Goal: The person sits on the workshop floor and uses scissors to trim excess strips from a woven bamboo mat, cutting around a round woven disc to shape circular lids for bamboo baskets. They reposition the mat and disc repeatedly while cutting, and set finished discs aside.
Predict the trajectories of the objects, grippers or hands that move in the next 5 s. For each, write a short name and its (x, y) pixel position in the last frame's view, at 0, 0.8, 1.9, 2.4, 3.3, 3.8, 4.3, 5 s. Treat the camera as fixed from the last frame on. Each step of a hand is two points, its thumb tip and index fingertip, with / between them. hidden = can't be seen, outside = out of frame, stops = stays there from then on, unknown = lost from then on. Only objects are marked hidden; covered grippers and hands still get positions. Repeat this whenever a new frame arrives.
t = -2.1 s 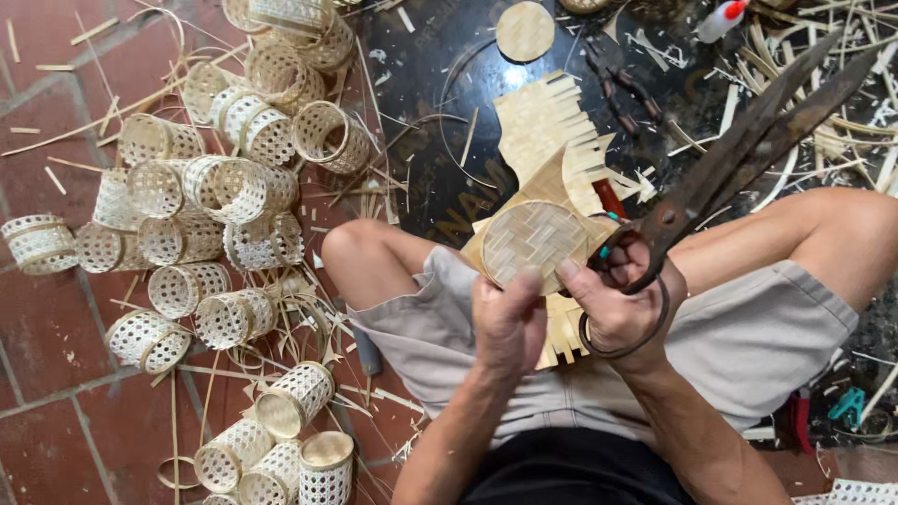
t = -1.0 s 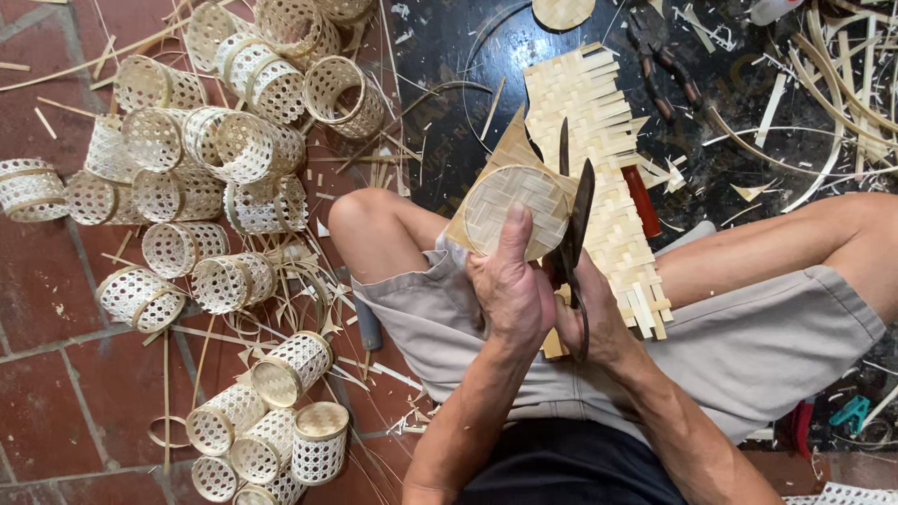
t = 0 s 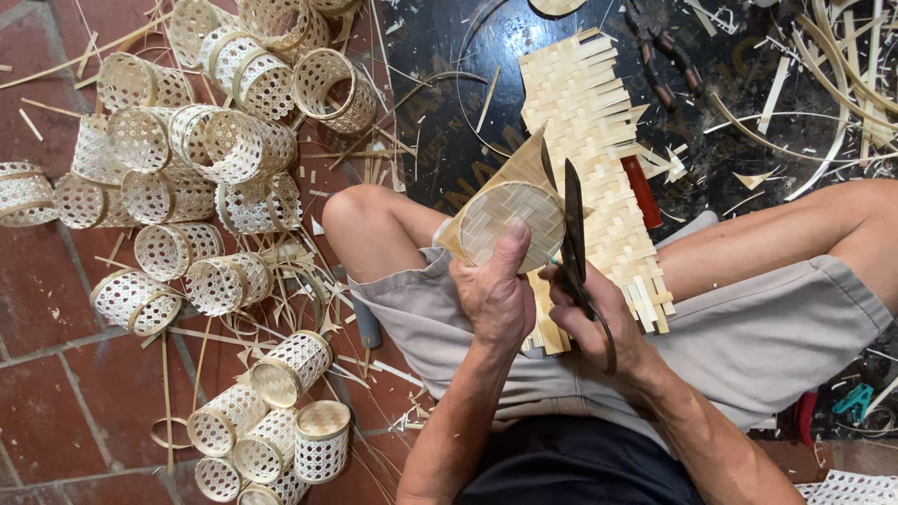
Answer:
large rusty scissors: (577, 260) (584, 285) (606, 305) (612, 308) (623, 311) (621, 313) (615, 220) (687, 219)
round woven template disc: (512, 227) (517, 260) (539, 289) (546, 297) (555, 311) (553, 315) (555, 312) (547, 238)
small woven bamboo piece: (509, 213) (515, 249) (544, 282) (547, 289) (552, 302) (551, 308) (554, 303) (548, 230)
left hand: (514, 230)/(505, 206) (522, 262)/(524, 237) (547, 296)/(561, 276) (553, 302)/(566, 281) (562, 317)/(576, 294) (564, 325)/(580, 299) (561, 325)/(564, 306) (558, 235)/(555, 216)
right hand: (558, 311)/(547, 280) (573, 333)/(556, 306) (603, 350)/(590, 326) (612, 357)/(600, 331) (636, 353)/(600, 297) (637, 347)/(610, 316) (592, 314)/(588, 269) (576, 261)/(596, 225)

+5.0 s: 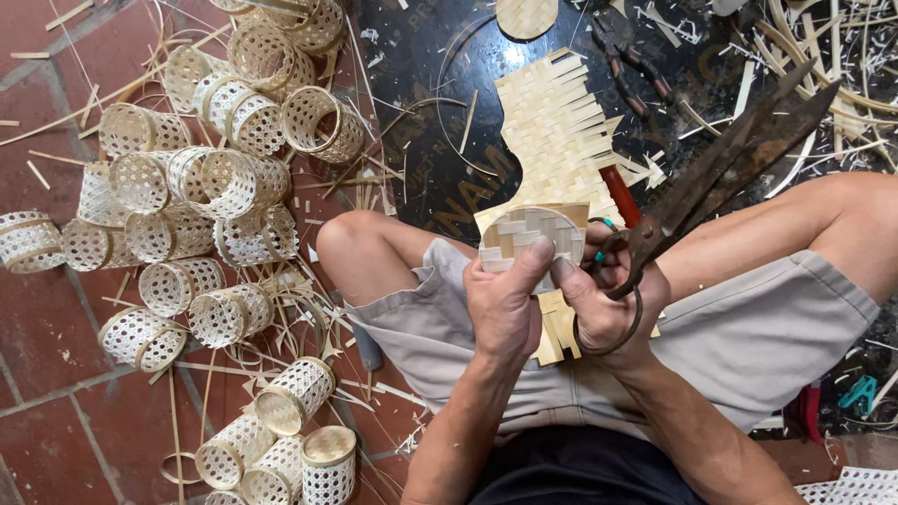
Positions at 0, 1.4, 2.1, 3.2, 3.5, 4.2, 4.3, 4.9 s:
large rusty scissors: (665, 222) (579, 272) (583, 284) (590, 287) (588, 289) (765, 271) (781, 290) (744, 300)
round woven template disc: (532, 250) (508, 257) (514, 276) (514, 297) (514, 302) (507, 268) (523, 277) (583, 254)
small woven bamboo piece: (532, 241) (489, 253) (501, 272) (502, 294) (504, 298) (497, 260) (515, 267) (574, 239)
left hand: (540, 246)/(537, 228) (518, 254)/(512, 234) (526, 275)/(533, 256) (529, 298)/(537, 279) (529, 307)/(536, 292) (480, 256)/(510, 253) (507, 261)/(525, 251) (572, 235)/(578, 223)
right hand: (562, 270)/(578, 234) (562, 312)/(563, 288) (577, 328)/(567, 297) (608, 319)/(600, 294) (606, 321)/(603, 298) (764, 313)/(808, 291) (786, 341)/(841, 328) (761, 338)/(808, 318)

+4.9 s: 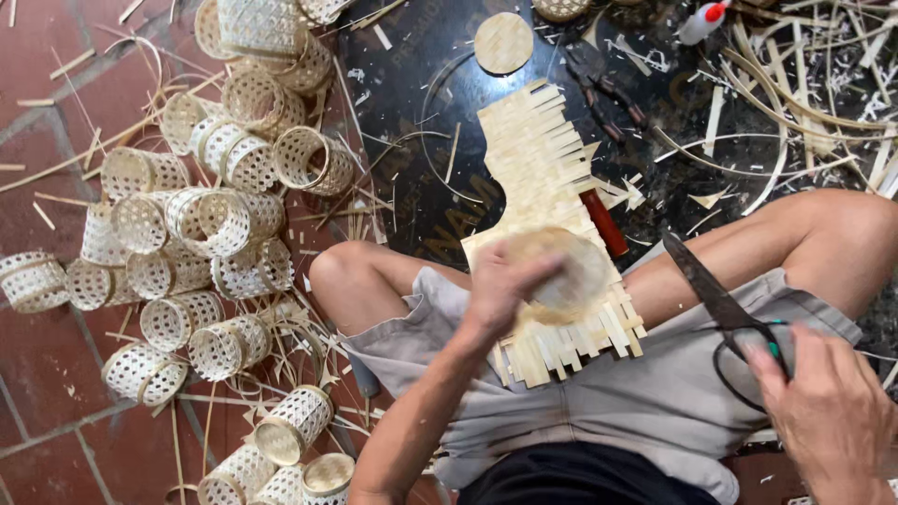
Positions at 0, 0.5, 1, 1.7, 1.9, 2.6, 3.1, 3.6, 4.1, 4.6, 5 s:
round woven template disc: (568, 275) (646, 311) (638, 320) (575, 275) (504, 285) (460, 327) (461, 329) (462, 329) (461, 330) (450, 322) (434, 298)
small woven bamboo piece: (547, 269) (499, 136) (426, 66) stops
large woven bamboo mat: (544, 224) (544, 224) (534, 229) (323, 204) (390, 251) (403, 272) (405, 276) (408, 277) (404, 279) (400, 266) (381, 246)
left hand: (557, 257)/(562, 245) (460, 109)/(488, 123) (479, 239)/(483, 236) (335, 270)/(327, 242) (400, 319)/(402, 286) (459, 352)/(469, 330) (467, 359)/(469, 339) (467, 359)/(469, 337) (457, 332)/(459, 308) (448, 323)/(442, 300) (428, 304)/(420, 280)
right hand: (750, 351)/(793, 330) (680, 317)/(682, 302) (671, 323)/(671, 310) (609, 264)/(608, 236) (534, 268)/(528, 242) (470, 323)/(465, 294) (470, 324)/(464, 298) (473, 323)/(466, 298) (473, 324)/(466, 300) (585, 276)/(582, 264) (767, 303)/(778, 282)

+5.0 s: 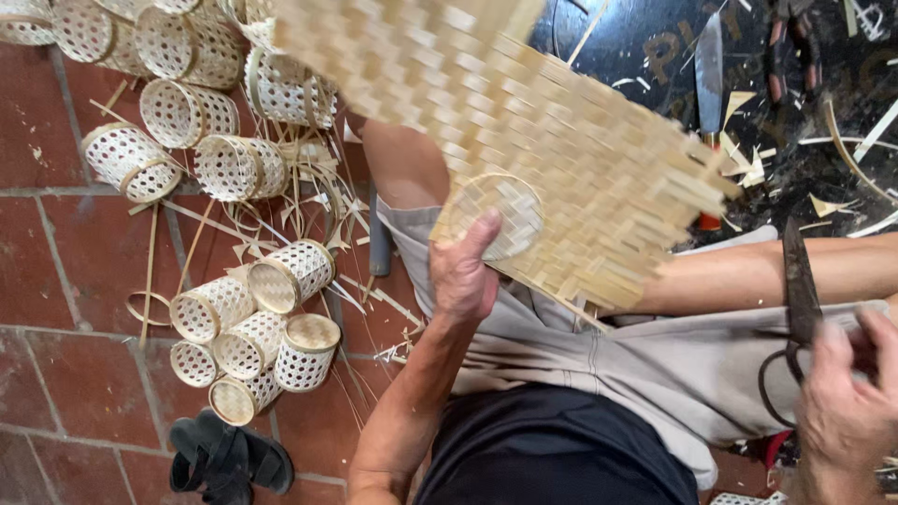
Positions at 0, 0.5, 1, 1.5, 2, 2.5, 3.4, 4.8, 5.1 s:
large rusty scissors: (804, 325) (800, 365) (613, 270) (606, 263) (603, 265) (579, 272) (595, 287) (613, 311) (637, 324)
round woven template disc: (498, 215) (483, 133) (551, 144) (546, 167) (547, 188) (527, 209) (539, 230) (548, 272) (580, 284)
large woven bamboo mat: (512, 133) (461, 20) (541, 4) (563, 49) (550, 67) (493, 60) (582, 104) (629, 129) (690, 154)
left hand: (492, 219)/(487, 189) (473, 140)/(468, 109) (538, 146)/(537, 105) (537, 171)/(537, 144) (540, 186)/(541, 167) (523, 207)/(525, 188) (535, 225)/(543, 202) (552, 270)/(562, 249) (587, 283)/(600, 271)
right hand: (821, 343)/(842, 328) (761, 386)/(800, 387) (579, 312)/(581, 244) (573, 302)/(569, 284) (564, 303)/(560, 290) (554, 318)/(532, 294) (569, 348)/(561, 335) (589, 348)/(576, 321) (610, 373)/(598, 341)

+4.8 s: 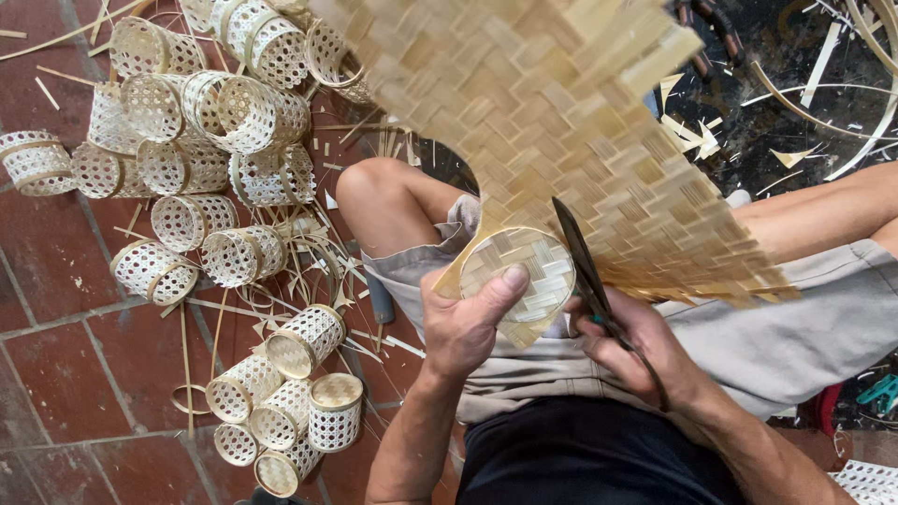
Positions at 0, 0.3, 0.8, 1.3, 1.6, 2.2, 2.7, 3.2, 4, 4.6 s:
large rusty scissors: (595, 297) (621, 306) (675, 332) (678, 343) (667, 335) (622, 283) (601, 305) (617, 323) (629, 328) (638, 338)
round woven template disc: (516, 275) (546, 279) (606, 298) (607, 323) (575, 328) (526, 300) (532, 292) (541, 306) (558, 319) (561, 327)
large woven bamboo mat: (561, 126) (622, 134) (789, 155) (838, 164) (602, 167) stops
small woven bamboo piece: hidden hidden hidden (596, 319) (564, 328) (519, 303) (522, 297) (533, 311) (548, 324) (552, 329)
left hand: (517, 272)/(525, 250) (550, 276)/(564, 262) (613, 297)/(629, 283) (621, 319)/(636, 297) (586, 325)/(596, 312) (534, 297)/(547, 275) (532, 293)/(543, 268) (542, 306)/(556, 283) (558, 320)/(573, 302) (564, 328)/(577, 312)
right hand: (587, 340)/(570, 316) (615, 361)/(597, 332) (668, 393)/(640, 355) (682, 407)/(657, 371) (694, 406)/(661, 369) (640, 333)/(616, 315) (591, 356)/(568, 302) (607, 372)/(583, 301) (627, 377)/(603, 332) (647, 381)/(621, 330)

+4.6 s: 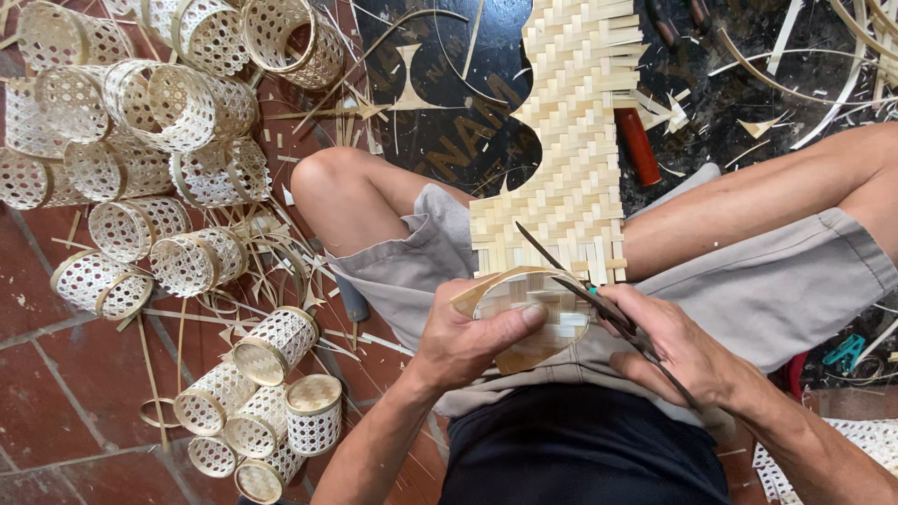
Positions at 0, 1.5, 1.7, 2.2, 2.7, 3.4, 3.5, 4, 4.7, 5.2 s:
large rusty scissors: (612, 314) (586, 344) (586, 339) (578, 317) (545, 245) (680, 196) (653, 192) (558, 236) (570, 249) (576, 249)
round woven template disc: (533, 311) (521, 357) (522, 359) (511, 356) (508, 317) (517, 226) (504, 222) (476, 211) (491, 226) (499, 233)
small woven bamboo piece: (525, 314) (520, 356) (519, 358) (506, 358) (499, 315) (506, 214) (497, 212) (469, 198) (481, 217) (490, 225)
left hand: (536, 312)/(549, 295) (525, 367)/(541, 341) (521, 377)/(546, 351) (521, 363)/(531, 335) (509, 320)/(513, 303) (527, 229)/(516, 201) (515, 218)/(505, 193) (485, 208)/(475, 186) (507, 227)/(505, 205) (511, 236)/(512, 214)
right hand: (622, 356)/(595, 308) (630, 360)/(608, 310) (627, 357)/(598, 309) (617, 327)/(631, 311) (540, 302)/(531, 268) (551, 245)/(573, 205) (545, 244)/(565, 200) (531, 280)/(533, 260) (546, 287)/(540, 251) (558, 295)/(553, 255)

